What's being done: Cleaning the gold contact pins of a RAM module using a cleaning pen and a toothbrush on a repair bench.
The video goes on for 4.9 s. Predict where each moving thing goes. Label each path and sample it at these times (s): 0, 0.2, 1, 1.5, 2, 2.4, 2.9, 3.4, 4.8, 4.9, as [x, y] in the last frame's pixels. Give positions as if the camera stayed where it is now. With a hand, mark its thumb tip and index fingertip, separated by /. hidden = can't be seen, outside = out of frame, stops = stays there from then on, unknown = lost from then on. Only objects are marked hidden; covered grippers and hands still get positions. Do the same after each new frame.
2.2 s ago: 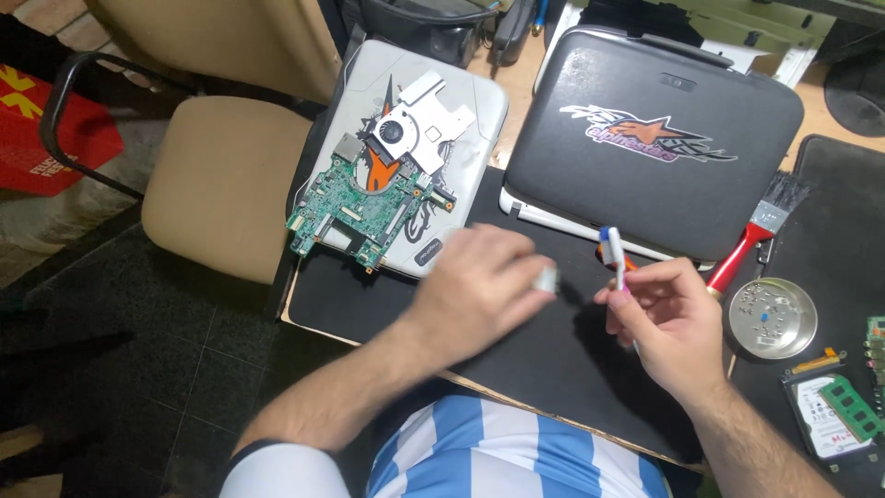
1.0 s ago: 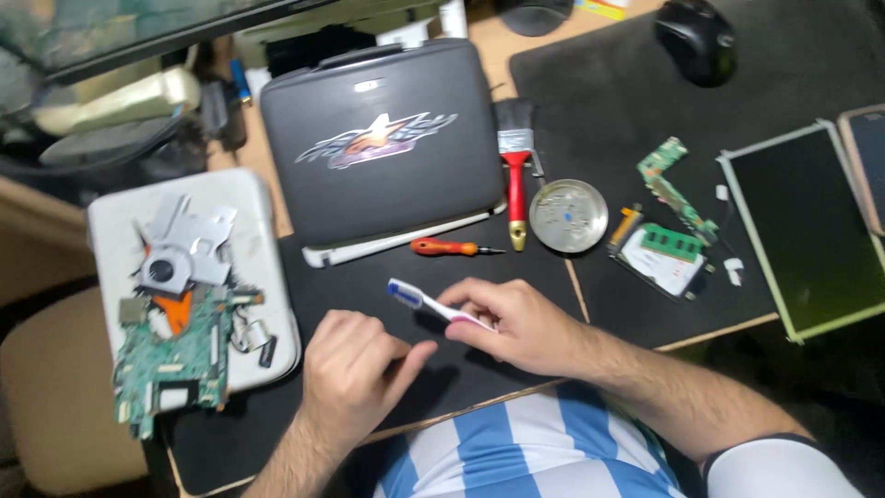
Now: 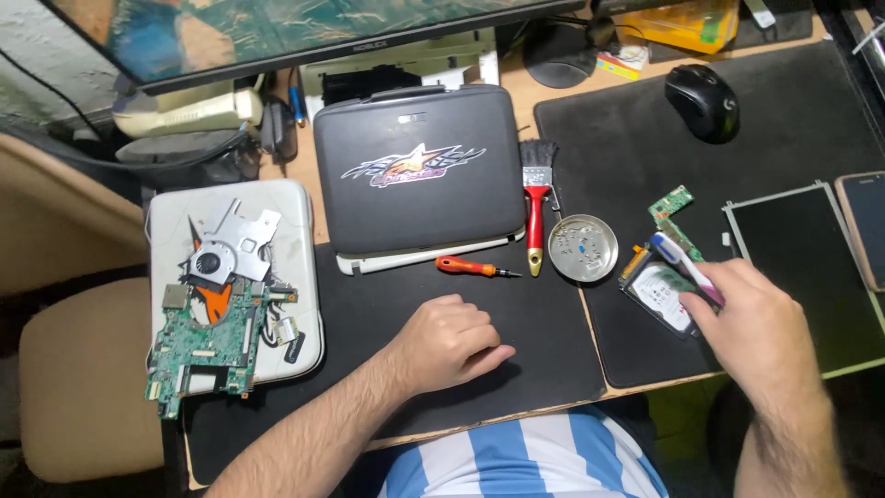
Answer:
white and pink toothbrush: [696, 277] [709, 289] [498, 254] [501, 258] [489, 243] [483, 268] [458, 263] [449, 268] [439, 267] [441, 267]
green RAM module: [668, 286] [662, 288] [451, 272] [453, 274] [446, 271] [444, 275] [403, 249] [403, 249] [389, 247] [399, 251]
left hand: [512, 345]/[479, 350] [509, 342]/[485, 347] [439, 270]/[444, 261] [442, 277]/[452, 269] [447, 279]/[447, 254] [446, 281]/[443, 269] [396, 247]/[396, 234] [403, 250]/[400, 233] [391, 252]/[374, 226] [403, 257]/[390, 233]
right hand: [685, 301]/[695, 274] [672, 306]/[676, 292] [466, 283]/[467, 269] [467, 269]/[466, 262] [483, 264]/[465, 222] [460, 287]/[454, 266] [460, 287]/[457, 253] [454, 284]/[453, 268] [449, 284]/[452, 281] [449, 283]/[450, 276]

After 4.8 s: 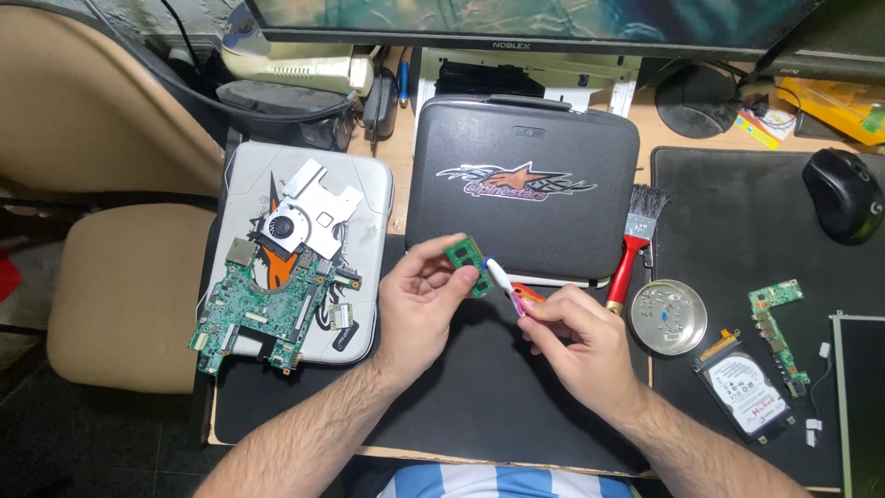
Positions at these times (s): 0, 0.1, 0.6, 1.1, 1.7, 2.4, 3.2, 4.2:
green RAM module: [470, 266] [479, 272] [488, 279] [484, 275] [482, 276] [476, 271] [497, 292] [472, 271]
left hand: [473, 272]/[462, 240] [483, 281]/[475, 252] [490, 285]/[487, 255] [489, 287]/[483, 255] [488, 283]/[481, 255] [475, 270]/[471, 244] [495, 293]/[495, 267] [472, 270]/[467, 247]
right hand: [523, 323]/[527, 320] [523, 321]/[526, 314] [525, 318]/[528, 311] [526, 320]/[528, 309] [523, 320]/[524, 305] [525, 316]/[520, 303] [530, 308]/[525, 296] [523, 315]/[519, 308]

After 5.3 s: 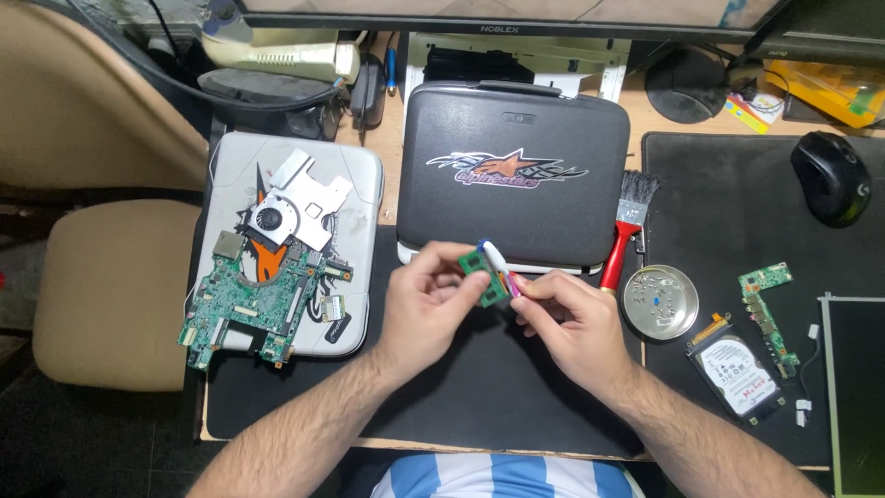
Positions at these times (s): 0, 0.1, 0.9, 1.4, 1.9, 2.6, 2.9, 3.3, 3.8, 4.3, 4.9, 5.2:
white and pink toothbrush: [514, 289] [511, 295] [525, 277] [523, 290] [524, 286] [512, 292] [519, 279] [526, 271] [516, 281] [527, 278] stops
green RAM module: [484, 277] [458, 256] [486, 278] [483, 272] [474, 264] [462, 260] [487, 278] [483, 273] [476, 270] [474, 264] stops
left hand: [482, 275]/[478, 251] [459, 257]/[452, 232] [486, 277]/[485, 256] [481, 272]/[480, 249] [472, 265]/[469, 244] [460, 256]/[454, 236] [487, 278]/[484, 255] [482, 272]/[480, 251] [474, 268]/[473, 246] [471, 262]/[467, 241] stops
right hand: [519, 298]/[515, 291] [516, 305]/[512, 300] [526, 282]/[526, 282] [519, 295]/[520, 295] [524, 291]/[520, 289] [516, 299]/[514, 300] [521, 283]/[521, 283] [528, 278]/[526, 278] [518, 286]/[517, 282] [527, 286]/[523, 284] stops

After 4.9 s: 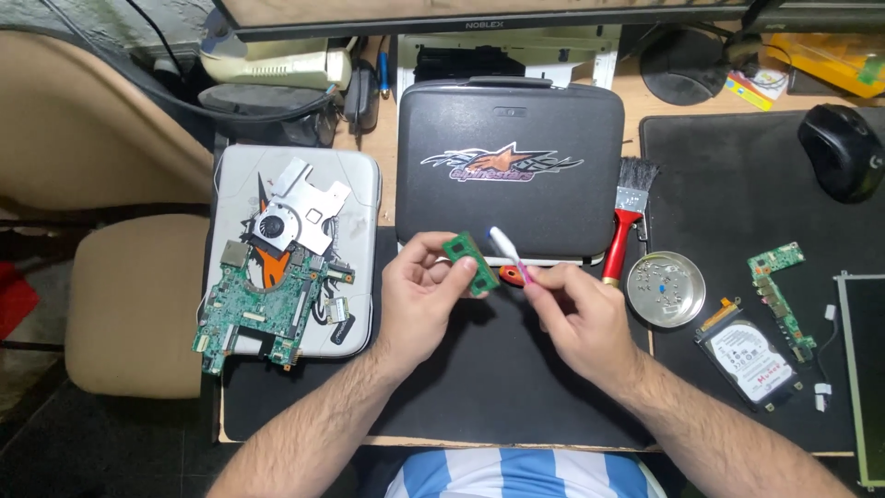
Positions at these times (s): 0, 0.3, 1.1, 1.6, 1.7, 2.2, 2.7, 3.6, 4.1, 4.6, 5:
green RAM module: [470, 264] [466, 261] [474, 268] [457, 258] [482, 275] [463, 264] [457, 256] [516, 278] [493, 276] [473, 259] [484, 266]
left hand: [468, 262]/[466, 244] [464, 258]/[461, 241] [472, 267]/[467, 251] [459, 258]/[452, 239] [482, 275]/[475, 256] [462, 261]/[459, 244] [453, 253]/[449, 237] [476, 272]/[472, 224] [497, 277]/[497, 261] [473, 260]/[472, 236] [482, 266]/[481, 242]
right hand: [526, 280]/[523, 278] [524, 286]/[519, 286] [516, 293]/[514, 292] [516, 293]/[515, 295] [518, 290]/[517, 292] [515, 296]/[519, 296] [523, 288]/[524, 291] [529, 302]/[545, 274] [524, 302]/[533, 275] [525, 300]/[519, 284] [523, 294]/[518, 285]

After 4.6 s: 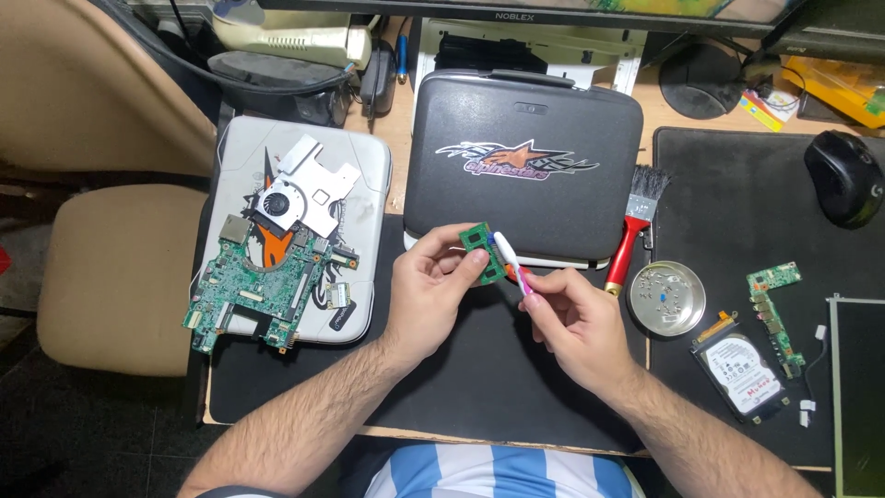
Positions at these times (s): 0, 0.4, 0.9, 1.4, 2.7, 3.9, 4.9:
right hand: [531, 298]/[526, 282] [530, 291]/[526, 282] [529, 293]/[524, 292] [529, 291]/[524, 291] [528, 285]/[524, 281] [522, 288]/[521, 283] [541, 280]/[538, 273]

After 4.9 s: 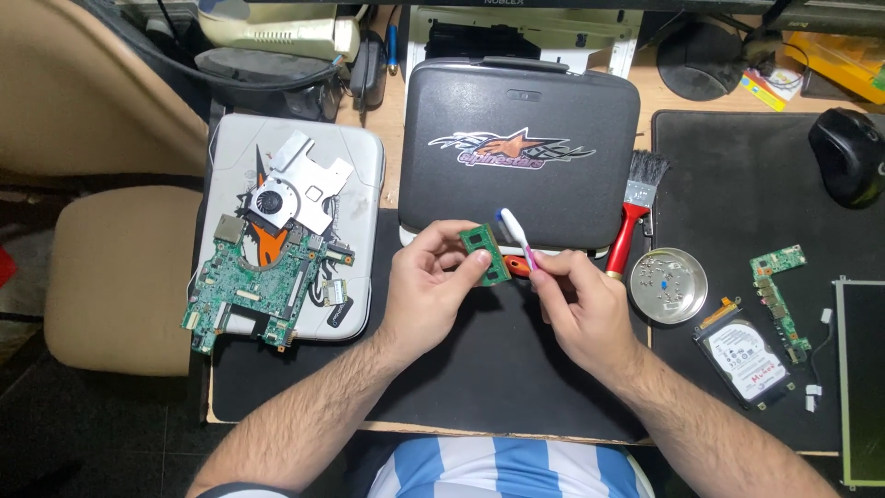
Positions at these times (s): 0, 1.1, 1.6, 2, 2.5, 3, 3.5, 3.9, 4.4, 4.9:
white and pink toothbrush: [532, 263] [510, 278] [530, 269] [518, 272] [520, 277] [528, 264] [527, 264] [529, 263] [507, 314] [542, 337]
green RAM module: [484, 255] [445, 229] [467, 239] [479, 253] [470, 246] [472, 246] [486, 261] [485, 263] [479, 252] [530, 289]
left hand: [484, 254]/[482, 228] [443, 228]/[436, 206] [465, 238]/[461, 215] [479, 251]/[475, 225] [468, 245]/[466, 220] [469, 245]/[465, 223] [486, 259]/[485, 235] [486, 261]/[485, 237] [478, 250]/[474, 227] [532, 306]/[534, 315]
right hand: [537, 271]/[534, 264] [513, 287]/[513, 284] [528, 274]/[529, 267] [517, 280]/[518, 276] [520, 284]/[521, 279] [528, 268]/[528, 263] [529, 272]/[530, 263] [532, 275]/[535, 259] [517, 325]/[514, 311] [541, 290]/[525, 287]

